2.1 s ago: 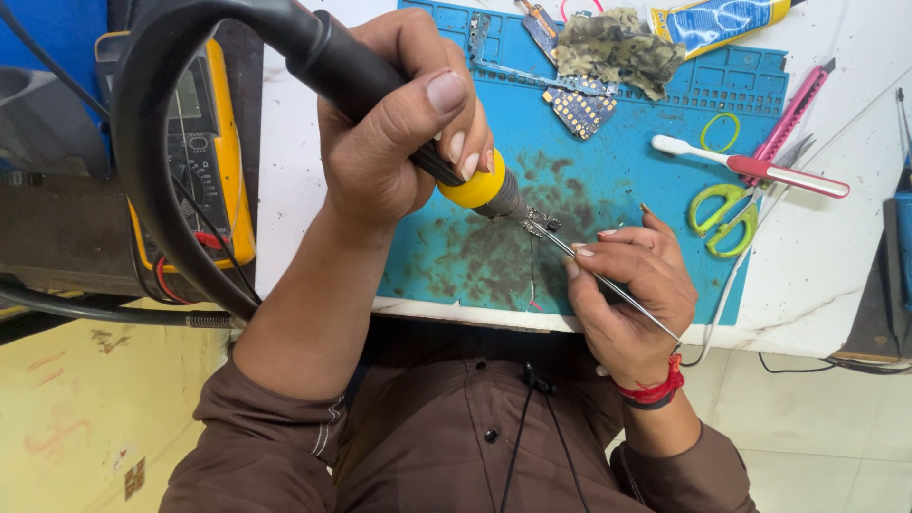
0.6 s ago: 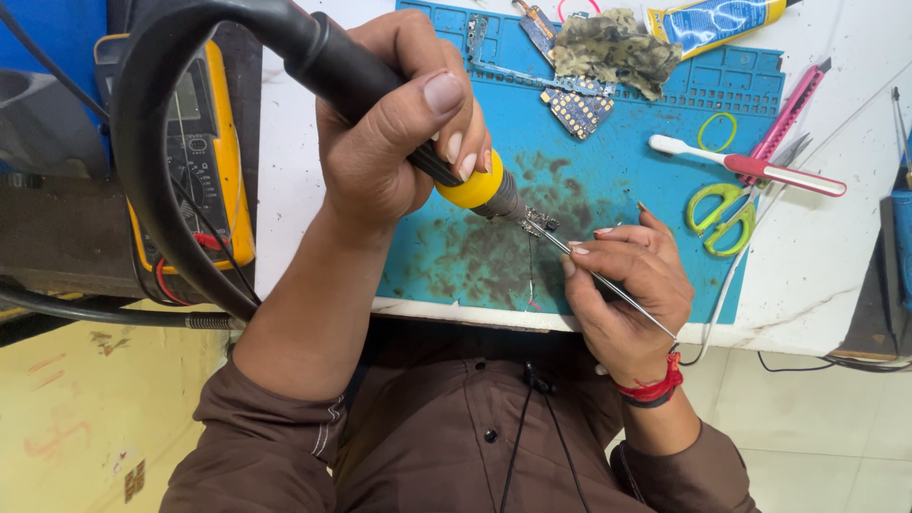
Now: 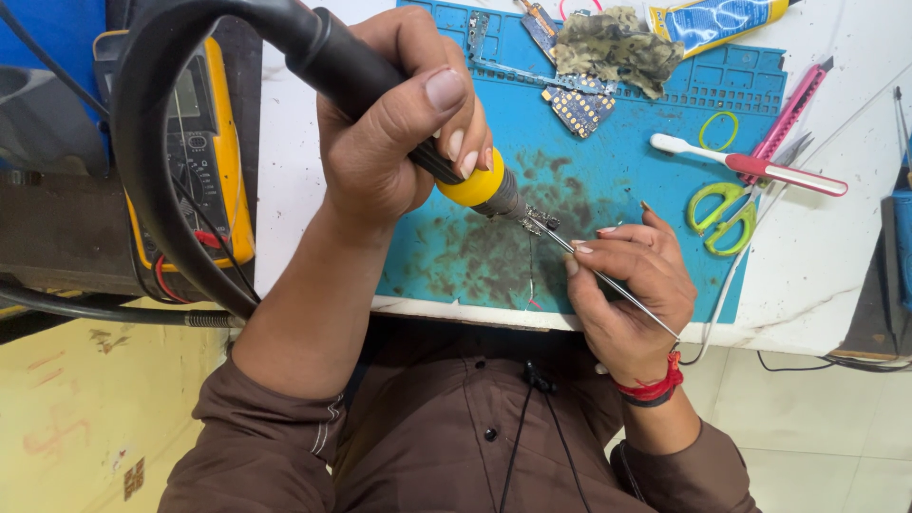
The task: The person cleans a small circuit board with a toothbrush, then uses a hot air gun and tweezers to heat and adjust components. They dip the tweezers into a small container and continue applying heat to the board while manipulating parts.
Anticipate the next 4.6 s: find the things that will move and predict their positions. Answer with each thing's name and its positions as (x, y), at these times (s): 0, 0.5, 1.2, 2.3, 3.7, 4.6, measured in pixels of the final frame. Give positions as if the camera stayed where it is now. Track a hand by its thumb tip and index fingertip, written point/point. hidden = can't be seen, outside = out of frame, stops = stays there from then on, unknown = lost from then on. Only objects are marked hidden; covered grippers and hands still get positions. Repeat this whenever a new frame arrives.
left hand: (443, 79)/(426, 120) (446, 78)/(428, 119) (441, 78)/(426, 115) (444, 80)/(429, 111) (467, 97)/(439, 138) (465, 95)/(441, 131)

